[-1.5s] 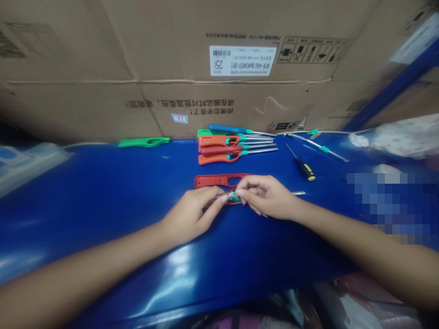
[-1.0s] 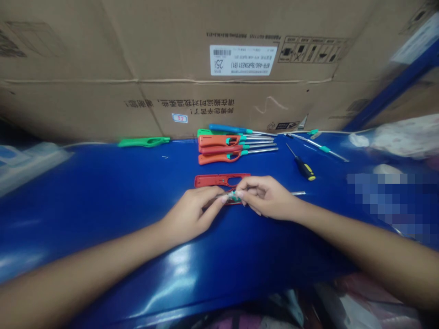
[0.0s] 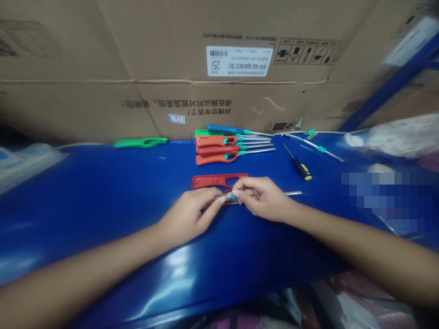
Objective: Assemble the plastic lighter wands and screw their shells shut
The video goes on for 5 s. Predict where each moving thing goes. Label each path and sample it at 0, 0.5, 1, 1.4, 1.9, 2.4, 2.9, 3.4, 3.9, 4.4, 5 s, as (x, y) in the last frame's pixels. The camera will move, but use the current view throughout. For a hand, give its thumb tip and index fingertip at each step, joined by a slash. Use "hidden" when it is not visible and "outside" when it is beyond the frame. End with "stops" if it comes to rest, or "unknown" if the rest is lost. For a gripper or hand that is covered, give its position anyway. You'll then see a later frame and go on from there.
left hand: (224, 201)/(227, 204) (223, 201)/(228, 203) (224, 200)/(227, 203) (224, 202)/(229, 204) (225, 202)/(229, 204) (217, 198)/(220, 200) (207, 206)/(215, 198) (207, 202)/(214, 198) (207, 202)/(211, 198) (213, 217)/(228, 202) (212, 217)/(230, 204)
right hand: (232, 194)/(236, 199) (232, 191)/(240, 198) (231, 193)/(238, 199) (231, 194)/(239, 198) (232, 195)/(236, 199) (239, 195)/(237, 196) (239, 205)/(229, 198) (236, 219)/(218, 201) (244, 203)/(233, 197) (240, 203)/(235, 202) (239, 201)/(237, 201)

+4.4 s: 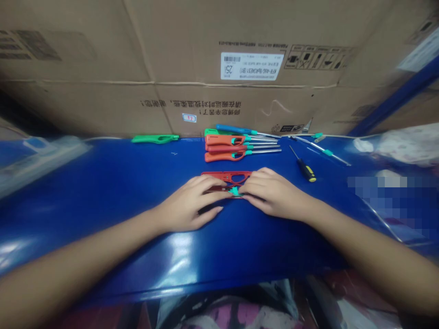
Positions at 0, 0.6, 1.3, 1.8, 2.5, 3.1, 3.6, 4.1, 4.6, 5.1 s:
red plastic shell half: (227, 176) (227, 176) (227, 177) (236, 169) (229, 188) (229, 191) (228, 188) (228, 190) (230, 198) (233, 194)
left hand: (219, 209)/(234, 197) (218, 209)/(236, 198) (218, 207)/(234, 198) (220, 200)/(228, 189) (218, 196)/(224, 183) (217, 199)/(223, 189) (218, 198)/(225, 186) (220, 199)/(222, 187) (223, 205)/(225, 200) (223, 204)/(227, 190)
right hand: (245, 198)/(240, 197) (244, 196)/(242, 196) (248, 189)/(239, 189) (252, 173)/(254, 173) (242, 193)/(237, 180) (241, 200)/(237, 186) (244, 192)/(243, 190) (243, 191)/(241, 191) (238, 201)/(240, 201) (241, 206)/(239, 195)

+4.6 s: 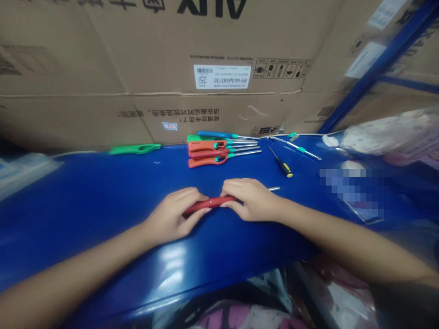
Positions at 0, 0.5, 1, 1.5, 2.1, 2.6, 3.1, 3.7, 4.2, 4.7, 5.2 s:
red lighter wand with metal tube: (215, 202) (218, 199) (217, 211) (218, 197) (205, 179) (205, 190) (212, 192) (218, 194) (216, 199) (212, 208) (218, 206)
red plastic shell half: (213, 201) (215, 197) (214, 210) (215, 196) (200, 181) (199, 190) (207, 192) (213, 194) (211, 199) (208, 208) (213, 207)
black and yellow screwdriver: (283, 165) (283, 165) (283, 165) (283, 165) (283, 165) (283, 165) (283, 165) (278, 158) (252, 142) (164, 167) (166, 157)
small teal collar: hidden hidden hidden hidden (242, 169) (231, 186) (233, 187) (241, 187) (236, 189) (241, 190) (246, 192)
tiny metal screw: hidden hidden hidden hidden hidden hidden hidden hidden (145, 166) (145, 166) (136, 163)
left hand: (207, 209)/(210, 204) (208, 208)/(211, 194) (210, 220)/(212, 209) (206, 205)/(209, 194) (199, 188)/(201, 182) (202, 194)/(201, 194) (206, 201)/(209, 192) (204, 200)/(207, 189) (201, 210)/(210, 196) (200, 221)/(218, 199) (203, 220)/(215, 203)
right hand: (222, 204)/(225, 203) (224, 208)/(222, 197) (223, 213)/(227, 208) (229, 200)/(235, 197) (241, 173)/(240, 170) (233, 190)/(229, 187) (232, 189)/(232, 188) (272, 162)/(275, 157) (246, 144)/(242, 138) (168, 170)/(166, 167) (172, 154)/(173, 155)

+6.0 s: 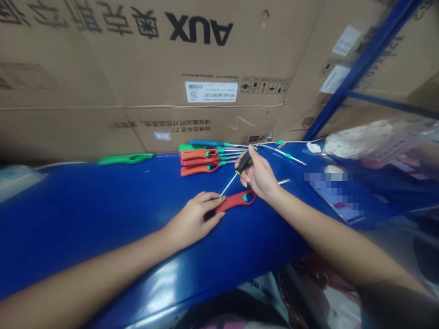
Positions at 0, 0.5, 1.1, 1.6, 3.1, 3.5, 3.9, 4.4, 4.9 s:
black and yellow screwdriver: (240, 167) (233, 168) (233, 169) (229, 174) (217, 180) (214, 178) (197, 177) (212, 174) (192, 183)
tiny metal screw: (220, 197) (214, 200) (216, 200) (217, 209) hidden hidden hidden hidden hidden
left hand: (223, 213)/(229, 200) (224, 208)/(224, 200) (221, 204)/(221, 207) (225, 213)/(225, 215) (222, 214)/(228, 200) (222, 214)/(227, 201) (222, 215)/(228, 202) (223, 218)/(227, 203) (223, 217)/(227, 207)
right hand: (251, 141)/(242, 157) (239, 156)/(242, 159) (240, 155)/(243, 159) (235, 168)/(238, 164) (227, 194)/(232, 163) (223, 192)/(225, 160) (222, 176)/(206, 161) (221, 176)/(220, 158) (217, 189)/(202, 171)

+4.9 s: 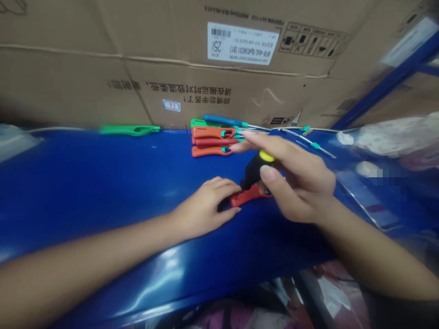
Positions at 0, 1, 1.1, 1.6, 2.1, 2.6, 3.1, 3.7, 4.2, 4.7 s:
black and yellow screwdriver: (255, 171) (264, 165) (261, 162) (268, 166) (276, 172) (265, 167) (273, 166) (265, 162) (270, 169) (266, 167)
right hand: (256, 179)/(236, 150) (260, 171)/(245, 147) (270, 159)/(242, 142) (256, 175)/(248, 156) (256, 180)/(248, 149) (270, 170)/(238, 146) (256, 174)/(250, 153) (269, 162)/(242, 145) (252, 183)/(245, 161) (260, 170)/(242, 150)

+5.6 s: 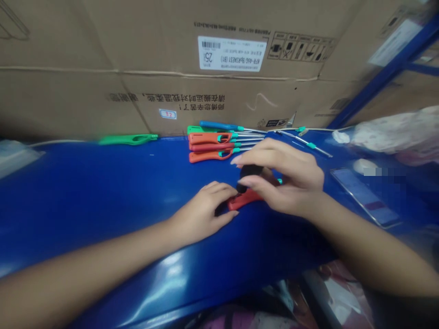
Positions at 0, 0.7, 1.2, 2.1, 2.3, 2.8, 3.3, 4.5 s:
red lighter wand with metal tube: (247, 197) (244, 199) (247, 197) (217, 133) (217, 135) (218, 141) stops
red plastic shell half: (244, 198) (241, 200) (241, 198) (213, 132) (213, 134) (213, 140) stops
black and yellow screwdriver: (248, 176) (256, 171) (307, 140) (295, 150) (295, 151) (297, 162) stops
green plastic lighter shell: (128, 140) (128, 140) (128, 140) (128, 140) (128, 140) (128, 131) (61, 189) (224, 201)
left hand: (238, 211)/(244, 199) (238, 210)/(243, 200) (221, 208)/(236, 191) (207, 132)/(206, 132) (207, 132)/(206, 131) (143, 137)/(139, 135) (121, 174)/(101, 177) (213, 203)/(215, 189)
right hand: (244, 181)/(233, 167) (244, 180)/(231, 164) (277, 136)/(282, 130) (290, 164)/(284, 155) (287, 162)/(284, 155) (252, 183)/(245, 181) (251, 183)/(244, 183) (245, 201)/(252, 198)

